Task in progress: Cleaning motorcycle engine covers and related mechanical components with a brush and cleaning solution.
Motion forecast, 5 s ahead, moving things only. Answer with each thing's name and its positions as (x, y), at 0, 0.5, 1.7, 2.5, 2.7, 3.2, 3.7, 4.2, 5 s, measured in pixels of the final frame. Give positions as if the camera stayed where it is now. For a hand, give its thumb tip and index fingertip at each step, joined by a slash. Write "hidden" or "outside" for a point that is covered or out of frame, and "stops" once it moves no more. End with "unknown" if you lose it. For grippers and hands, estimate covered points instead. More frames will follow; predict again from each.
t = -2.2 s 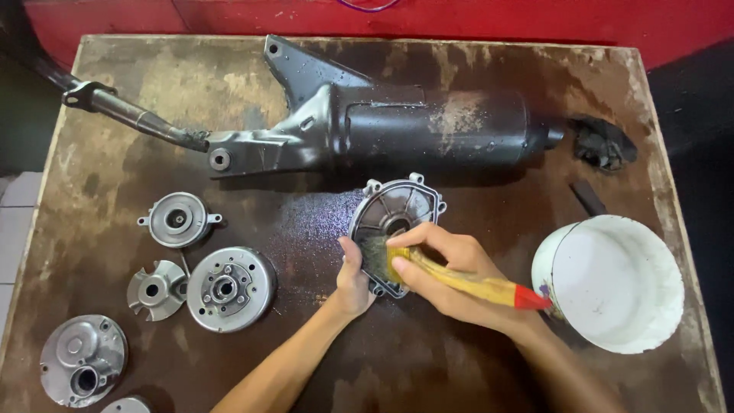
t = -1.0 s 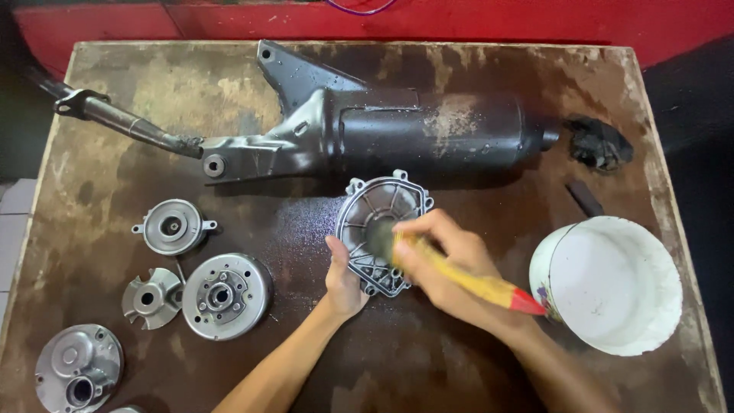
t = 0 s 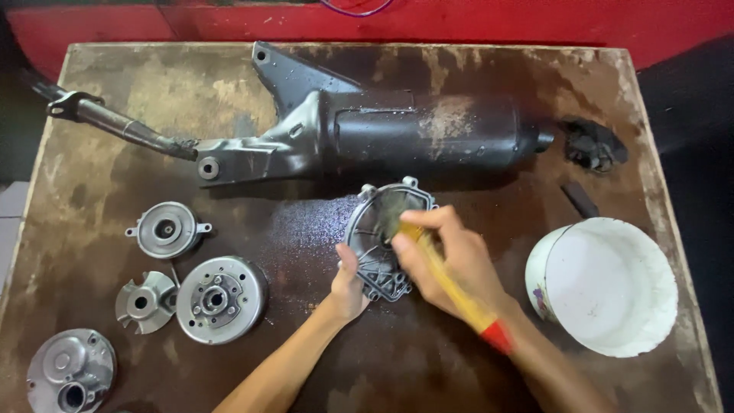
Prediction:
silver ribbed engine cover: (390, 239) (392, 244) (378, 235) (361, 228) (365, 231) (366, 232) (365, 229) (357, 228) (358, 226)
yellow paintbrush with red tip: (442, 275) (446, 274) (438, 291) (431, 288) (437, 290) (439, 282) (464, 253) (458, 264) (457, 264)
left hand: (339, 245)/(393, 218) (336, 241)/(394, 224) (322, 232)/(379, 218) (300, 223)/(359, 201) (304, 225)/(363, 203) (306, 225)/(366, 205) (303, 222)/(363, 201) (297, 223)/(359, 201) (297, 221)/(356, 199)
right hand: (400, 244)/(408, 219) (403, 243)/(411, 217) (385, 280)/(384, 259) (384, 273)/(380, 255) (391, 271)/(386, 253) (398, 260)/(404, 237) (432, 225)/(434, 214) (430, 236)/(430, 229) (431, 237)/(432, 229)

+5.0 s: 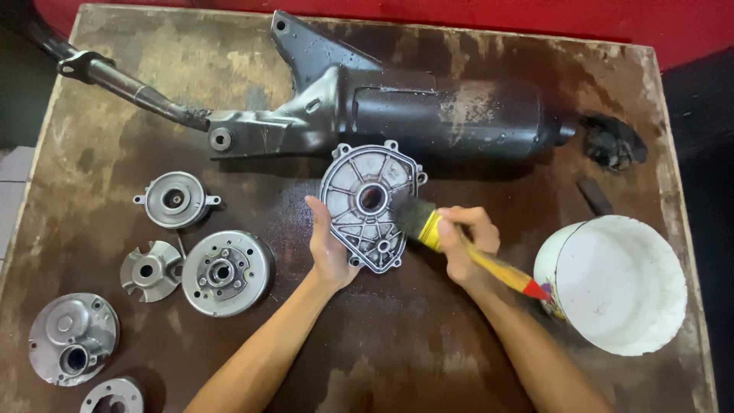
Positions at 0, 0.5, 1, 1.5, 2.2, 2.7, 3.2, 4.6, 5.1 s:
yellow paintbrush with red tip: (469, 251) (472, 247) (471, 241) (473, 236) (466, 252) (462, 251) (472, 234) (471, 237) (465, 240)
right hand: (444, 222)/(446, 214) (447, 219)/(448, 214) (452, 214)/(454, 207) (452, 207)/(453, 202) (431, 237)/(433, 233) (436, 224)/(438, 215) (449, 207)/(451, 199) (451, 208)/(452, 200) (442, 211)/(447, 200)

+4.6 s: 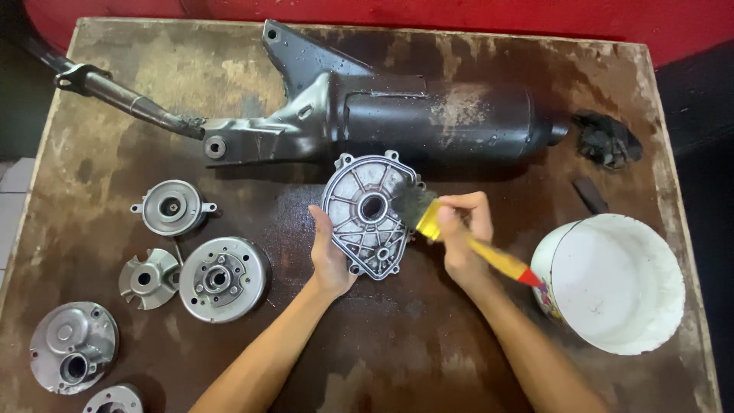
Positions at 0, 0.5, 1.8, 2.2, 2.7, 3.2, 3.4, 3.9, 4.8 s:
silver ribbed engine cover: (370, 215) (370, 212) (368, 214) (366, 213) (363, 212) (364, 211) (367, 213) (371, 213) (392, 231)
yellow paintbrush with red tip: (464, 239) (458, 241) (465, 248) (464, 253) (459, 255) (457, 244) (461, 238) (439, 254) (454, 245)
left hand: (312, 208)/(365, 189) (310, 203)/(365, 184) (307, 205)/(362, 185) (305, 202)/(360, 181) (302, 199)/(359, 180) (304, 202)/(360, 182) (306, 202)/(360, 182) (314, 205)/(369, 189) (337, 209)/(375, 174)
right hand: (445, 210)/(445, 202) (435, 212)/(440, 202) (436, 223)/(438, 218) (428, 230)/(433, 231) (429, 230)/(433, 227) (433, 214)/(440, 207) (437, 211)/(439, 204) (406, 230)/(412, 221) (412, 212)/(423, 193)

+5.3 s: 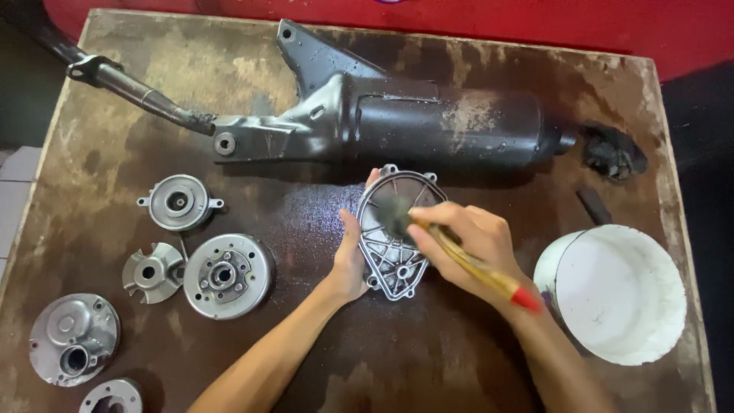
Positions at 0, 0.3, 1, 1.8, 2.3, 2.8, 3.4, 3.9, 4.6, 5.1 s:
silver ribbed engine cover: (398, 229) (396, 225) (394, 223) (371, 210) (375, 215) (385, 221) (397, 229) (379, 224) (371, 236) (384, 242)
yellow paintbrush with red tip: (456, 255) (454, 261) (448, 271) (469, 269) (475, 266) (486, 265) (496, 264) (548, 261) (450, 279) (467, 263)
left hand: (342, 207)/(379, 170) (338, 201)/(374, 165) (339, 197)/(369, 166) (311, 203)/(366, 180) (317, 203)/(370, 184) (329, 204)/(381, 189) (341, 204)/(391, 194) (351, 193)/(352, 171) (329, 194)/(411, 191) (351, 195)/(413, 197)
right hand: (412, 231)/(418, 213) (407, 243)/(413, 223) (401, 266)/(401, 250) (423, 258)/(423, 244) (423, 260)/(424, 245) (435, 261)/(432, 239) (443, 257)/(441, 236) (486, 216)/(493, 201) (401, 261)/(403, 238) (420, 234)/(422, 212)

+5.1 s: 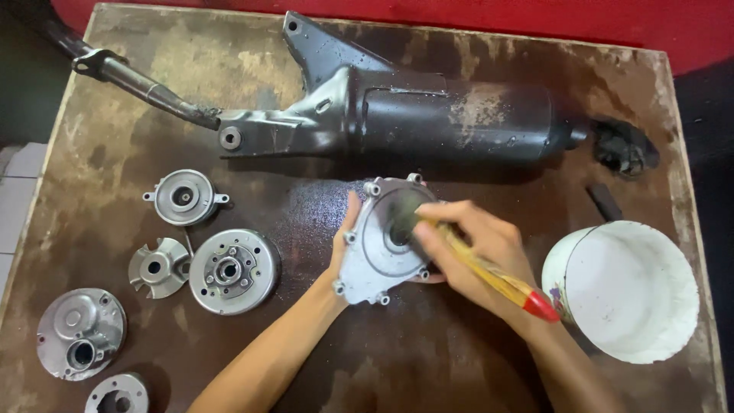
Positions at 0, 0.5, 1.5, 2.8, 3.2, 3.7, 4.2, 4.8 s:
silver ribbed engine cover: (385, 240) (387, 245) (382, 237) (358, 224) stops
yellow paintbrush with red tip: (470, 262) (476, 253) (442, 288) (456, 268) (448, 290) (448, 284) (456, 272) (455, 268)
left hand: (352, 192)/(415, 193) (362, 194)/(419, 190) (341, 190)/(406, 183) (304, 190)/(378, 166) (304, 192)/(379, 167) (301, 193)/(377, 166) (311, 193)/(389, 170) (306, 190)/(379, 168)
right hand: (422, 231)/(424, 209) (441, 214)/(443, 202) (387, 274)/(384, 259) (426, 235)/(430, 236) (410, 262)/(414, 258) (414, 254)/(421, 253) (427, 240)/(432, 238) (421, 244)/(425, 242)

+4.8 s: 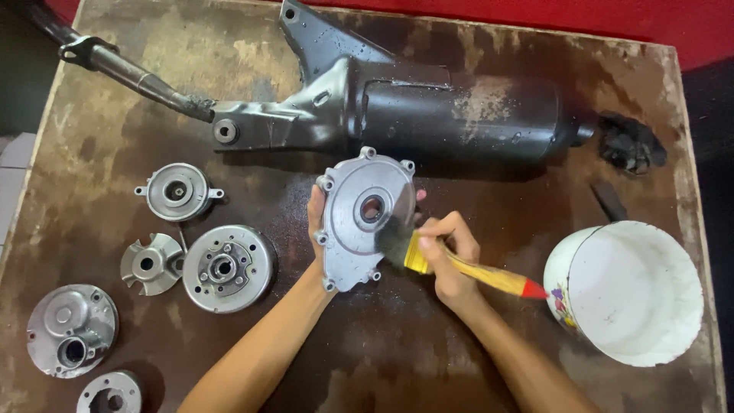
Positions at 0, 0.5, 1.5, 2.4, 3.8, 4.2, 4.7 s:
silver ribbed engine cover: (365, 218) (363, 219) (374, 224) (380, 224) stops
yellow paintbrush with red tip: (459, 265) (449, 264) (447, 264) (463, 244) (459, 251) (448, 259) (451, 246)
left hand: (308, 184)/(383, 162) (308, 183)/(384, 163) (329, 186)/(392, 169) (341, 192)/(396, 175) (347, 192)/(398, 170) (343, 191)/(395, 168) (341, 190)/(395, 172)
right hand: (425, 240)/(429, 238) (415, 240)/(419, 234) (422, 234)/(430, 223) (440, 214)/(446, 199) (412, 217)/(421, 196) (398, 235)/(408, 208) (408, 212)/(418, 189)

